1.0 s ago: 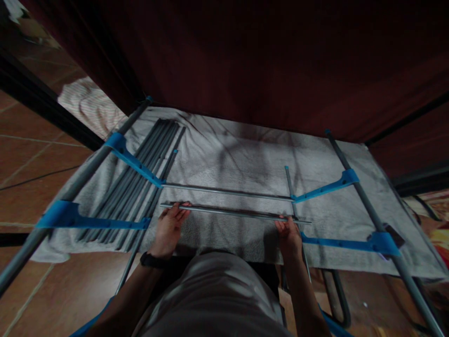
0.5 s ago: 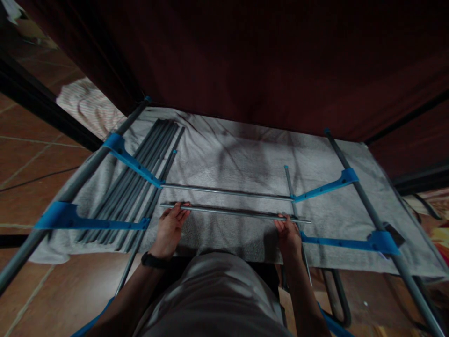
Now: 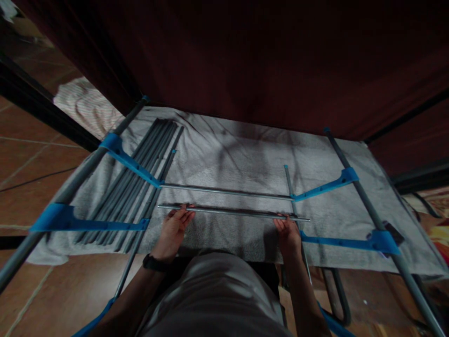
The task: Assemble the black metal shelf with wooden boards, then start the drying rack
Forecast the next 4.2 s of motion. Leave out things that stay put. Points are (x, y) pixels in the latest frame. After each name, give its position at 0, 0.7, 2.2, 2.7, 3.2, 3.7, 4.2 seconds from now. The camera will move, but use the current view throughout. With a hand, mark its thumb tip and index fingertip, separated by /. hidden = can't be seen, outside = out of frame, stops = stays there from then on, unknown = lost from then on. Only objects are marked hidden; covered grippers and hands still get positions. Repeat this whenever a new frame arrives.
thin silver metal rod: (234, 213) (229, 213) (230, 213) (228, 213) (228, 212) (232, 211) (220, 211)
left hand: (188, 207)/(183, 210) (187, 207)/(182, 210) (192, 208)/(187, 211) (187, 206)/(184, 208) (172, 203)/(161, 204) (172, 205)/(158, 203) (180, 201)/(175, 203)
right hand: (286, 217)/(286, 217) (286, 217)/(287, 222) (286, 217)/(286, 216) (285, 217)/(286, 217) (288, 218)/(293, 216) (301, 217)/(313, 214) (289, 221)/(298, 219)

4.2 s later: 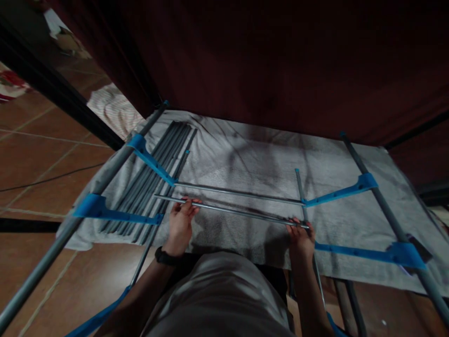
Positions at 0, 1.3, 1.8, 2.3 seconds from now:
thin silver metal rod: (230, 211) (225, 206) (234, 220) (238, 217)
left hand: (193, 198)/(188, 200) (218, 205)/(214, 205) (234, 228)/(235, 209) (232, 226)/(234, 207)
right hand: (300, 225)/(309, 224) (294, 216)/(295, 216) (299, 217)/(300, 217) (297, 219)/(298, 218)

